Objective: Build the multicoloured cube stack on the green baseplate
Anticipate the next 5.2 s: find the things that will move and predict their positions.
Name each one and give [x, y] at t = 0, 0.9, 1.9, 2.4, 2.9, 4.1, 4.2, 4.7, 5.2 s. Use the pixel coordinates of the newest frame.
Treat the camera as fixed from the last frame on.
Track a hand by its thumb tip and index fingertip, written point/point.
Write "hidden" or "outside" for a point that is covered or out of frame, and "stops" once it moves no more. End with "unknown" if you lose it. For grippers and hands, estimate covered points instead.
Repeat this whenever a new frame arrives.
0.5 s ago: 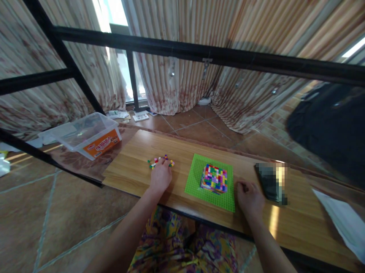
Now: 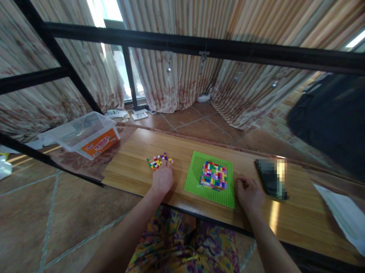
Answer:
small white brick: hidden [171, 171] [171, 171] [171, 171] [171, 171] [202, 160] [205, 159] [208, 161] [208, 161]
small dark brick: hidden [198, 178] [203, 179] [205, 181] [204, 181] hidden hidden hidden hidden
left hand: [167, 171]/[172, 164] [197, 180]/[199, 179] [203, 181]/[205, 181] [203, 182]/[209, 184] [200, 187]/[206, 182] [201, 162]/[203, 163] [203, 161]/[206, 163] [206, 162]/[209, 164] [206, 162]/[209, 164]

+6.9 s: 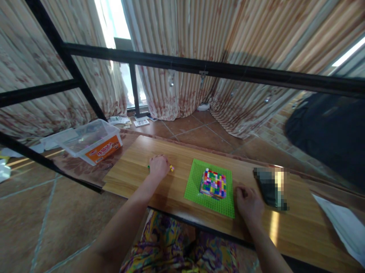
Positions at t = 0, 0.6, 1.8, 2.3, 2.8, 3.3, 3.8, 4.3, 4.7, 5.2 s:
small purple brick: [172, 163] [177, 165] [181, 169] [211, 169] stops
left hand: [167, 162]/[167, 163] [176, 167]/[180, 164] [180, 171]/[184, 171] [210, 169]/[214, 170] [209, 171]/[212, 171] [208, 172]/[212, 172] [199, 174]/[203, 165] [165, 172]/[166, 171] [167, 172]/[166, 172] [187, 172]/[190, 171]

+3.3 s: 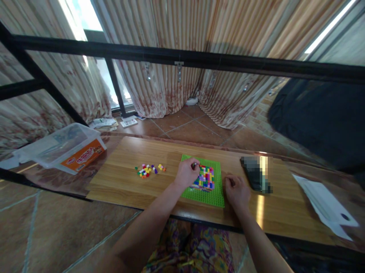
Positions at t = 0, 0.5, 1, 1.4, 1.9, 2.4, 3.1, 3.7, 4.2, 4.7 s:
small pink brick: hidden hidden hidden hidden [176, 167] [198, 162] [198, 163] [198, 164] [197, 164] hidden
left hand: [197, 166]/[200, 166] [188, 170]/[190, 160] [153, 172]/[154, 171] [155, 171]/[155, 172] [175, 170]/[178, 168] [198, 163]/[201, 163] [199, 164]/[203, 165] [199, 165]/[201, 166] [198, 165]/[201, 165] [188, 177]/[185, 168]

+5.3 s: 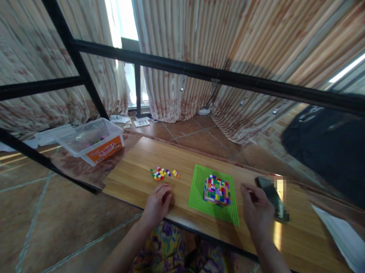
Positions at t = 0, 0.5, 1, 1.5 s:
small orange brick: [178, 177] [177, 175] [185, 187] [222, 178]
left hand: [169, 195]/[173, 192] [169, 196]/[173, 193] [172, 175]/[165, 162] [184, 178]/[186, 175]
right hand: [242, 189]/[241, 187] [178, 178]/[177, 178] [187, 191]/[181, 188] [223, 178]/[217, 173]

